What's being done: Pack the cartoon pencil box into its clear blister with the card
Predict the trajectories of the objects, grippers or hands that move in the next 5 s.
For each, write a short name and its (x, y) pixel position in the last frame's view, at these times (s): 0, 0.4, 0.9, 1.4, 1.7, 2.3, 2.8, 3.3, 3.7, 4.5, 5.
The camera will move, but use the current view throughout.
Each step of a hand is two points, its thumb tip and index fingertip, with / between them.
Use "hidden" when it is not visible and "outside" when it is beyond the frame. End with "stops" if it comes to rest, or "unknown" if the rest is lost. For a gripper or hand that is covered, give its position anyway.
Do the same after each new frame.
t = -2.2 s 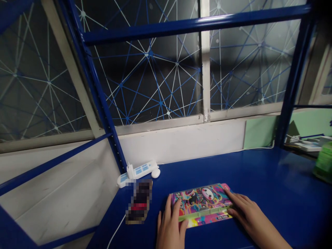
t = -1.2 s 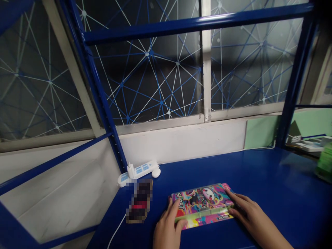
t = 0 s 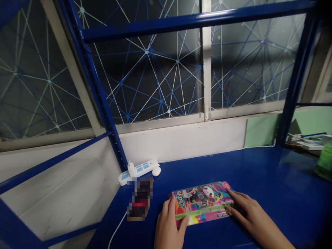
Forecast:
cartoon pencil box: (202, 199) (202, 199) (202, 198) (202, 193) (203, 200) hidden hidden (191, 195) (191, 194) (188, 183) (188, 183)
clear plastic blister: (202, 202) (202, 202) (202, 201) (203, 193) (204, 200) hidden hidden (193, 196) (192, 194) (191, 182) (192, 182)
colorful cartoon backing card: (204, 212) (204, 212) (204, 212) (203, 185) (205, 192) (204, 199) (205, 199) (226, 191) (222, 188) (236, 207) (201, 213)
left hand: (182, 216)/(174, 196) (182, 216)/(175, 195) (176, 208)/(174, 193) (170, 207)/(164, 196) (163, 203)/(167, 202) (165, 211)/(164, 220) (167, 205)/(164, 199) (181, 210)/(181, 195) (191, 213)/(185, 195) (187, 181)/(186, 189) (187, 186)/(187, 180)
right hand: (229, 206)/(226, 189) (229, 207)/(226, 190) (225, 204)/(225, 193) (231, 206)/(230, 193) (238, 199)/(235, 200) (250, 205)/(247, 200) (188, 232)/(182, 204) (211, 205)/(203, 197) (214, 200)/(203, 194) (235, 225)/(218, 213) (183, 246)/(174, 226)

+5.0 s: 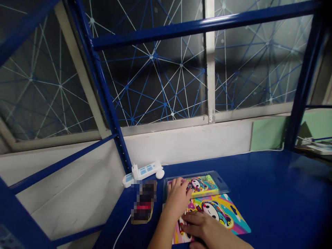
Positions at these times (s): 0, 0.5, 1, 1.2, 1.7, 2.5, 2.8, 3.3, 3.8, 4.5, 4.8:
cartoon pencil box: (192, 186) (192, 186) (192, 186) (192, 186) (195, 181) (206, 222) (211, 221) (211, 222) (213, 224) (213, 219) (210, 218)
left hand: (191, 189)/(191, 183) (191, 189)/(190, 183) (192, 190)/(186, 180) (189, 187)/(181, 175) (186, 186)/(182, 177) unknown
right hand: outside/(178, 230) (202, 185)/(199, 186) (204, 189)/(202, 179) (205, 189)/(202, 176) (210, 184)/(204, 175) (234, 247)/(223, 229) (243, 238)/(231, 213) (240, 221)/(231, 209) (241, 205)/(231, 203) (239, 214)/(234, 212) (238, 210)/(234, 199)

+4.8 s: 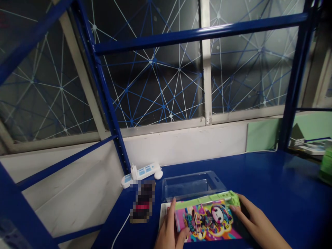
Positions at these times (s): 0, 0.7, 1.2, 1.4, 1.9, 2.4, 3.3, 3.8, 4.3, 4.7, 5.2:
left hand: (179, 229)/(173, 201) (185, 247)/(171, 201) (191, 243)/(172, 199) (190, 242)/(172, 199) (189, 242)/(176, 200) (191, 242)/(171, 196) (183, 226)/(183, 224) (184, 227)/(184, 223) (179, 229)/(180, 236) (168, 214)/(169, 205) (185, 229)/(173, 204)
right hand: (233, 208)/(230, 197) (204, 209)/(204, 204) (202, 202)/(200, 203) (204, 202)/(200, 202) (205, 204)/(201, 203) (199, 202)/(199, 207) (206, 207)/(205, 210) (219, 209)/(216, 209) (243, 227)/(235, 208) (237, 211)/(231, 198) (234, 217)/(230, 201)

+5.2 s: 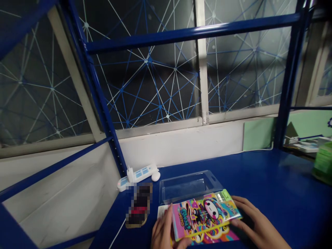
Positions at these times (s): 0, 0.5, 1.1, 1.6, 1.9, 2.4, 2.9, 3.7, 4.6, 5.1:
cartoon pencil box: (204, 214) (187, 181) (186, 189) (188, 187) (188, 187) (188, 187) (188, 190) stops
colorful cartoon backing card: (200, 223) (200, 223) (200, 223) (212, 217) (218, 219) (226, 222) (244, 182) (241, 176) (237, 181) (221, 183)
left hand: (183, 232)/(170, 207) (171, 191)/(163, 178) (173, 197)/(167, 185) (195, 184)/(192, 176) (195, 182)/(189, 174) (195, 184)/(192, 177) (197, 189)/(195, 180) (199, 190)/(195, 179) (204, 191)/(195, 176) (207, 192)/(200, 180)
right hand: (232, 218)/(228, 202) (207, 185)/(205, 176) (206, 191)/(203, 183) (201, 235)/(196, 218) (204, 223)/(203, 204) (207, 207)/(214, 208) (224, 173)/(227, 173) (226, 168)/(226, 166) (221, 173)/(222, 170) (208, 175)/(209, 171)

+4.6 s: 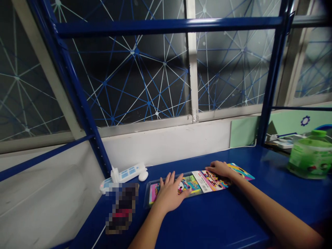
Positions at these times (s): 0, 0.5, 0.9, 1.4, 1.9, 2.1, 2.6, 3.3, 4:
cartoon pencil box: (176, 189) (174, 190) (176, 190) (170, 193) hidden hidden hidden (184, 200) (185, 200)
clear plastic blister: (179, 189) (177, 190) (177, 190) (172, 193) hidden hidden hidden (184, 202) (185, 202)
colorful cartoon backing card: (223, 178) (208, 180) (210, 181) (203, 184) (182, 188) (183, 190) (183, 190) (186, 213) (186, 212)
left hand: (190, 190)/(183, 175) (193, 191)/(187, 178) (173, 185)/(168, 176) (143, 196)/(142, 191) (146, 198)/(144, 191) (149, 201)/(142, 191) (147, 201)/(146, 193) (154, 225)/(155, 206) (156, 214)/(156, 206)
right hand: (208, 170)/(209, 167) (196, 173)/(198, 169) (193, 181)/(193, 179) (181, 214)/(181, 189) (166, 214)/(163, 194) (188, 184)/(188, 176) (206, 180)/(212, 180) (213, 213)/(204, 189) (205, 205)/(207, 193)

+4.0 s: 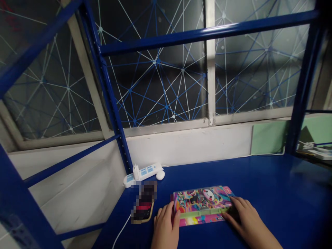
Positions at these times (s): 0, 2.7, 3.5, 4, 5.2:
cartoon pencil box: (203, 202) hidden (189, 204) (191, 198) (190, 188)
clear plastic blister: (203, 205) hidden (189, 203) (193, 198) (193, 187)
colorful cartoon backing card: (204, 214) (212, 213) (235, 202) (237, 193) (221, 229)
left hand: (176, 211)/(175, 203) (171, 209)/(170, 204) (173, 212)/(173, 199) (194, 218)/(187, 199) (189, 189)/(184, 192)
right hand: (225, 210)/(226, 198) (214, 239)/(207, 217) (212, 215)/(201, 201) (224, 202)/(212, 194) (196, 247)/(186, 233)

